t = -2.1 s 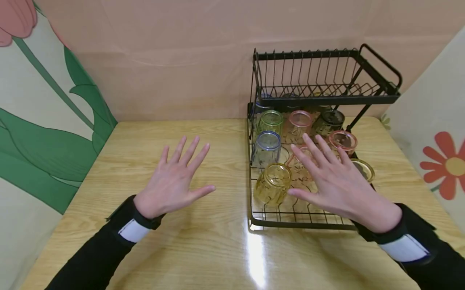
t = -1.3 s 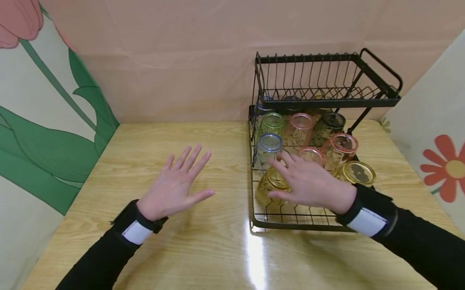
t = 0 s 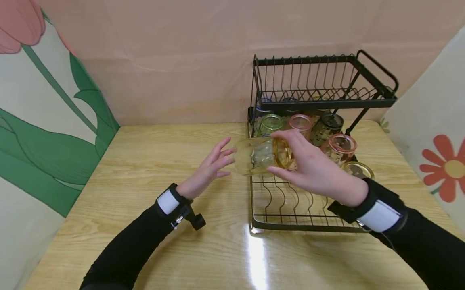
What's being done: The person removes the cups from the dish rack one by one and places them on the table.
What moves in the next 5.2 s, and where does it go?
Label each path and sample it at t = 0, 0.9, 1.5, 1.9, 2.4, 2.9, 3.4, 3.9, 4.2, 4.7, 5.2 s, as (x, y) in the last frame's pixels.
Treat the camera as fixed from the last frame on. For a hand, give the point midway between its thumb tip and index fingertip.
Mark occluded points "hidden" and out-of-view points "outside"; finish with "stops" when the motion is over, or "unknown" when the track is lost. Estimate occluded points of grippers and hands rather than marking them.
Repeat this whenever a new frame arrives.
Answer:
yellow glass cup: (263, 155) (252, 161) (211, 146) (185, 138) (167, 136) (164, 140) stops
left hand: (241, 146) (251, 154) (213, 139) (196, 128) (178, 128) (175, 131) (175, 133) (175, 133) (180, 130) (203, 132) (222, 150)
right hand: (283, 153) (272, 159) (278, 157) (280, 157) (281, 159) (281, 160) (282, 161) (282, 161) (282, 161) (289, 149) (307, 155)

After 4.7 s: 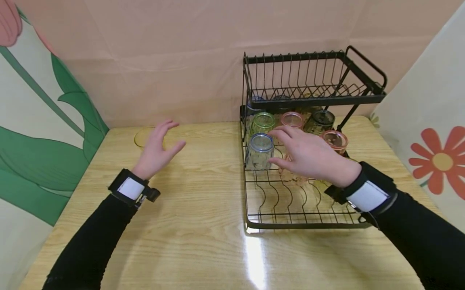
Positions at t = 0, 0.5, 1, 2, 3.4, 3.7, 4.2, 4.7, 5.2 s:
pink glass cup: (293, 174) (293, 174) (291, 165) (283, 156) (257, 159) (245, 159) (214, 148) (187, 132) (183, 133)
left hand: (193, 133) (214, 151) unknown
right hand: (282, 147) (299, 152) (300, 156) (294, 150) (275, 154) (276, 155) (284, 158) (287, 157) (290, 160)

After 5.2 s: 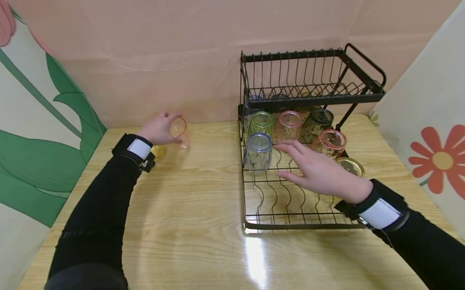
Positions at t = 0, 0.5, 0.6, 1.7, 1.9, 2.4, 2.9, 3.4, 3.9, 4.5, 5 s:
pink glass cup: (179, 133) (177, 137) (177, 138) (167, 144) stops
yellow glass cup: (349, 168) (349, 168) (349, 168) (349, 168) (349, 168) (349, 168) (332, 178) (331, 177) (322, 171) (280, 153) (260, 155)
left hand: (194, 128) (192, 131) (192, 132) (206, 123) (217, 128) (234, 142) (244, 157) (245, 159) (247, 158) (249, 146) (251, 145)
right hand: (288, 160) (288, 162) (289, 162) (306, 157) (324, 156) (341, 161) (338, 171) (339, 173) (331, 164) (293, 148) (278, 149)

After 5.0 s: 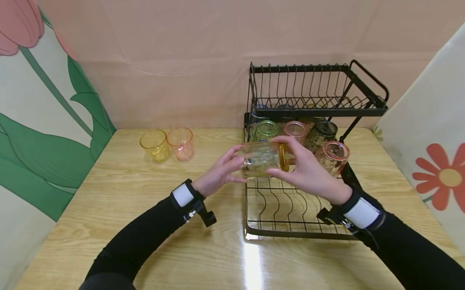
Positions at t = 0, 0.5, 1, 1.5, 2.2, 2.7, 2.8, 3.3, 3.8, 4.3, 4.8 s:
yellow glass cup: (264, 160) (258, 161) (244, 155) (222, 134) (211, 131) (209, 138) (209, 139) (209, 141) (210, 142) (206, 141) (206, 141)
left hand: (256, 151) (258, 151) (245, 145) (230, 128) (229, 127) (227, 133) (227, 133) (227, 136) (227, 136) (233, 129) (235, 138)
right hand: (282, 156) (277, 158) (283, 153) (294, 153) (297, 155) (298, 156) (298, 157) (297, 158) (297, 158) (294, 158) (283, 153)

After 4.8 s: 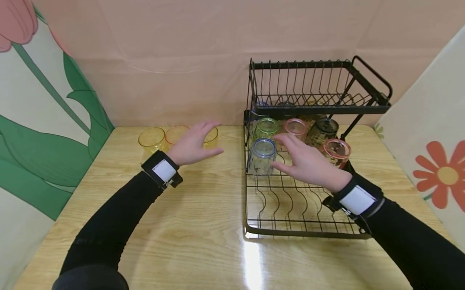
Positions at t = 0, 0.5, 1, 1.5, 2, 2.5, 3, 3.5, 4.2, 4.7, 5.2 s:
blue glass cup: (262, 157) (262, 157) (259, 157) (260, 158) (265, 153) (259, 149) (256, 147) (252, 147) (214, 156) (175, 166) (159, 168)
left hand: (235, 137) (233, 157) (232, 163) (234, 164) (238, 159) (243, 148) (249, 139) (250, 139) (217, 148) (189, 159) (172, 164)
right hand: (283, 151) (269, 147) (267, 149) (267, 150) (276, 145) (274, 140) (277, 138) (275, 140) (280, 146) (281, 149) unknown

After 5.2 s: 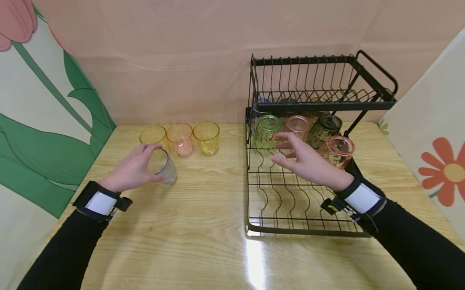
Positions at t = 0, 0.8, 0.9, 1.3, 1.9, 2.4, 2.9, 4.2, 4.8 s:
blue glass cup: (162, 166) (156, 169) (157, 169) (155, 166) (155, 164) (152, 162) stops
pink glass cup: (336, 151) (336, 151) (336, 151) (336, 151) (336, 151) (336, 151) (336, 151) (326, 158) (326, 157)
left hand: (175, 162) (168, 161) (167, 160) (165, 156) (165, 154) (166, 154) (171, 145) (210, 154) (212, 156)

